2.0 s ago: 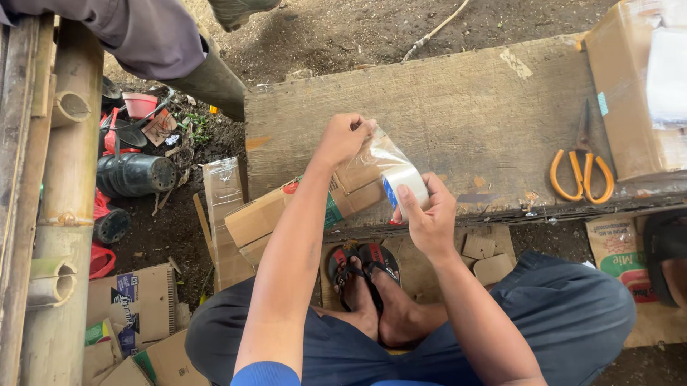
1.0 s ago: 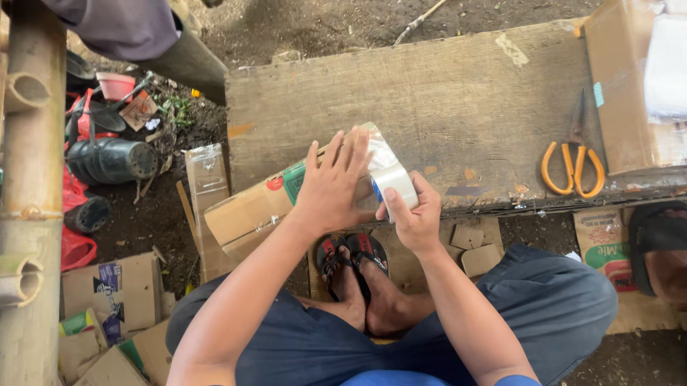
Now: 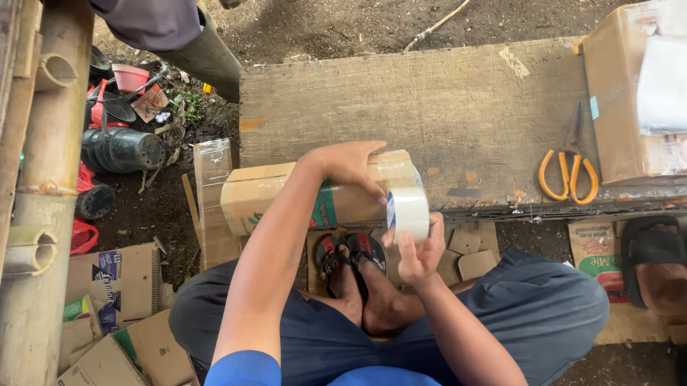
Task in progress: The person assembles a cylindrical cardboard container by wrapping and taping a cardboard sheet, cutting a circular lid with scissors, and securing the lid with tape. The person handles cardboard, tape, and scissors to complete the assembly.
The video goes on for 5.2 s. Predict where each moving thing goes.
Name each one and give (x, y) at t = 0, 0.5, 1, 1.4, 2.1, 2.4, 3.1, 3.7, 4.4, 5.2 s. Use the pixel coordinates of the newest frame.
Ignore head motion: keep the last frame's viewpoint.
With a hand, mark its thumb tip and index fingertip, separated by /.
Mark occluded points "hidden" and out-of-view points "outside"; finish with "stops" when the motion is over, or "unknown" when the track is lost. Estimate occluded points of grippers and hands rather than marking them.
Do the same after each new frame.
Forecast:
cardboard tube with green print: (320, 193) (316, 182) (315, 185) (318, 203) (314, 177) (311, 171) (304, 190) (305, 161) stops
roll of clear tape: (408, 214) (404, 205) (396, 233) (406, 222) (402, 192) (392, 219) (394, 210) (388, 151) (375, 205) (385, 226)
small dark cutter blade: (466, 193) (466, 193) (466, 193) (466, 193) (466, 193) (466, 193) (466, 193) (466, 193) (466, 193) (441, 197)
left hand: (383, 206)/(385, 142) (365, 206)/(369, 143) (373, 217)/(372, 146) (374, 221)/(376, 147) (379, 211)/(372, 133) (373, 208)/(367, 135) (371, 204)/(370, 145) (358, 190)/(358, 119) (348, 204)/(385, 155) (388, 229)/(383, 190)
right hand: (407, 231)/(410, 223) (418, 209)/(406, 210) (400, 232)/(393, 232) (409, 239)/(410, 230) (419, 173)/(401, 180) (398, 211)/(389, 215) (395, 221)/(394, 217) (394, 123)/(381, 138) (372, 214)/(370, 210) (450, 202)/(450, 190)

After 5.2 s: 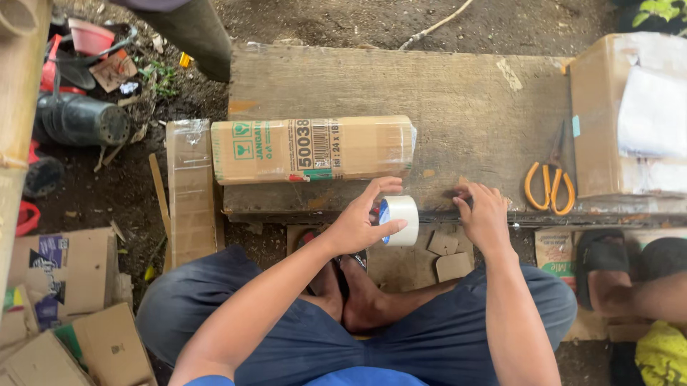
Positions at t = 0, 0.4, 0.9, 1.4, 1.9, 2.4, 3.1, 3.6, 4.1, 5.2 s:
cardboard tube with green print: (312, 150) (312, 150) (312, 150) (310, 138) (298, 155) (301, 157) (336, 148) (356, 126) hidden (313, 164)
roll of clear tape: (398, 221) (393, 216) (392, 213) (384, 233) (337, 278) (298, 274) (306, 273) (308, 269) (286, 253) (310, 267)
small dark cutter blade: (453, 194) (444, 191) (415, 181) (402, 148) hidden hidden hidden hidden hidden hidden
left hand: (402, 225)/(398, 182) (399, 226)/(402, 196) (401, 220)/(401, 191) (387, 246)/(400, 219) (324, 288)/(336, 270) (301, 280)/(312, 259) (309, 281)/(318, 257) (327, 279)/(336, 260) (304, 261)/(305, 244) (313, 274)/(328, 248)
right hand: (459, 200)/(459, 188) (449, 193)/(448, 186) (423, 179)/(416, 175) (379, 160)/(375, 112) (391, 186)/(371, 108) (382, 187)/(356, 113) (380, 132)/(380, 110) (382, 179)/(382, 117) unknown

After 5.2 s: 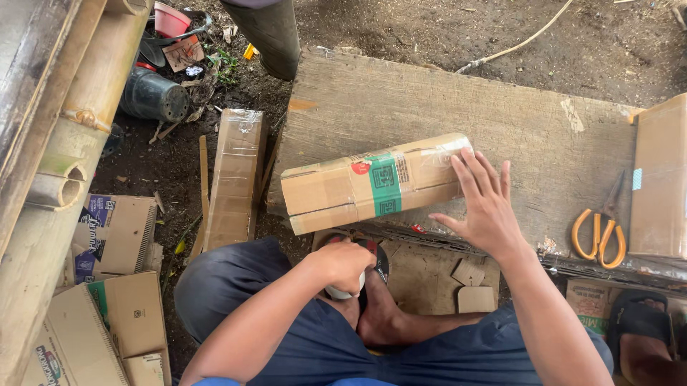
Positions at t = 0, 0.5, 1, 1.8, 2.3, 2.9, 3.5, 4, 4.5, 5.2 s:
cardboard tube with green print: (376, 183) (380, 195) (382, 195) (389, 197) (423, 203) (358, 187) (386, 153) (377, 160) (361, 189) (381, 184)
roll of clear tape: (346, 286) (345, 291) (344, 293) (339, 299) stops
left hand: (349, 294)/(367, 270) (350, 298)/(386, 248) (350, 301)/(383, 251) (350, 305)/(377, 265) (354, 307)/(380, 274) (342, 306)/(366, 271) (345, 313)/(372, 273) (346, 312)/(371, 273) (345, 304)/(376, 256) (346, 303)/(376, 264)
right hand: (426, 220)/(458, 151) (424, 230)/(444, 168) (427, 232)/(443, 159) (423, 234)/(438, 183) (453, 251)/(511, 211) (410, 227)/(405, 154) (420, 207)/(440, 165) (419, 215)/(421, 155) (414, 247)/(411, 159) (411, 222)/(402, 159)

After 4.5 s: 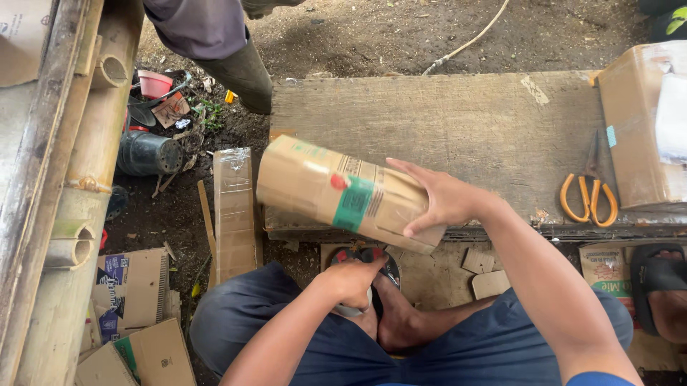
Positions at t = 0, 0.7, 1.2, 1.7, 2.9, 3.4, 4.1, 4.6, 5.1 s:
cardboard tube with green print: (352, 195) (371, 187) (374, 184) (377, 190) (377, 190) (375, 190) stops
roll of clear tape: (352, 303) (356, 307) (351, 305) (291, 172) (338, 208) (337, 226) (415, 239) (434, 224) (431, 225)
left hand: (360, 309)/(382, 257) (361, 307)/(384, 265) (364, 306)/(386, 264) (271, 174)/(261, 146) (330, 201)/(310, 154) (325, 192)/(328, 167) (414, 202)/(416, 197) (406, 148)/(378, 109) (403, 189)/(415, 137)
right hand: (410, 238)/(391, 158) (405, 217)/(383, 160) (375, 218)/(361, 210) (376, 217)/(386, 205) (382, 287)/(385, 263) (422, 214)/(426, 189) (425, 269)/(430, 260) (438, 223)/(430, 233) (436, 224)/(431, 236)

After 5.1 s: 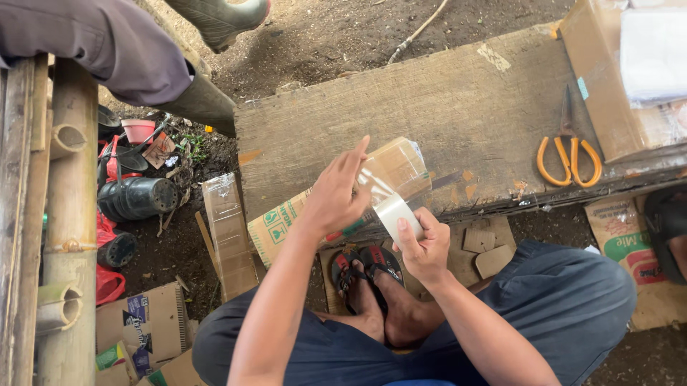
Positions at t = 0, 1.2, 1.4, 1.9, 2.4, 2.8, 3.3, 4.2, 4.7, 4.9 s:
cardboard tube with green print: (338, 202) (340, 200) (340, 198) (344, 191) (342, 191) (340, 184) (343, 190) (337, 178) (337, 179) (336, 186)
roll of clear tape: (398, 221) (387, 203) (393, 210) (398, 228) (388, 200) (390, 209) (395, 227) (375, 184) (384, 224) (382, 238)
left hand: (363, 191)/(364, 136) (375, 230)/(349, 169) (373, 219)/(350, 163) (375, 218)/(348, 152) (372, 214)/(351, 149) (365, 209)/(346, 149) (369, 213)/(352, 160) (364, 211)/(345, 141) (363, 212)/(357, 140) (364, 213)/(395, 180)
right hand: (402, 219)/(402, 231) (393, 212)/(387, 211) (400, 211)/(396, 222) (411, 222)/(402, 233) (393, 214)/(386, 202) (397, 203)/(387, 208) (404, 220)/(392, 223) (378, 163)/(365, 169) (387, 223)/(379, 227) (381, 241)/(377, 236)

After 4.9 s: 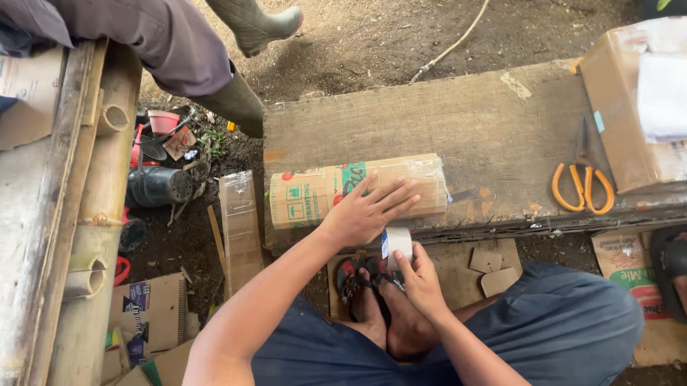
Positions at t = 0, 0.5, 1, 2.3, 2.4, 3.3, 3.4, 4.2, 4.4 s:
cardboard tube with green print: (357, 192) (357, 189) (357, 189) (357, 189) (356, 187) (346, 212) (352, 217) (374, 107) (377, 100)
roll of clear tape: (397, 248) (402, 255) (404, 252) (405, 256) (405, 255) (357, 314) (360, 314) (351, 310) (352, 299)
small dark cutter blade: (464, 195) (464, 195) (461, 202) (422, 192) (410, 183) (401, 187) (402, 204) (457, 135) (462, 139)
left hand: (382, 221)/(418, 191) (408, 263)/(399, 216) (415, 254)/(393, 198) (416, 254)/(416, 233) (414, 257)/(414, 234) (371, 318)/(393, 264) (375, 317)/(394, 257) (364, 310)/(381, 261) (365, 299)/(383, 249)
right hand: (397, 250)/(392, 246) (414, 285)/(401, 256) (467, 204)/(467, 195) (413, 204)/(424, 185) (396, 207)/(412, 174) (403, 243)/(403, 178) (403, 250)/(405, 191) (419, 146)/(440, 152) (420, 119)/(435, 136)

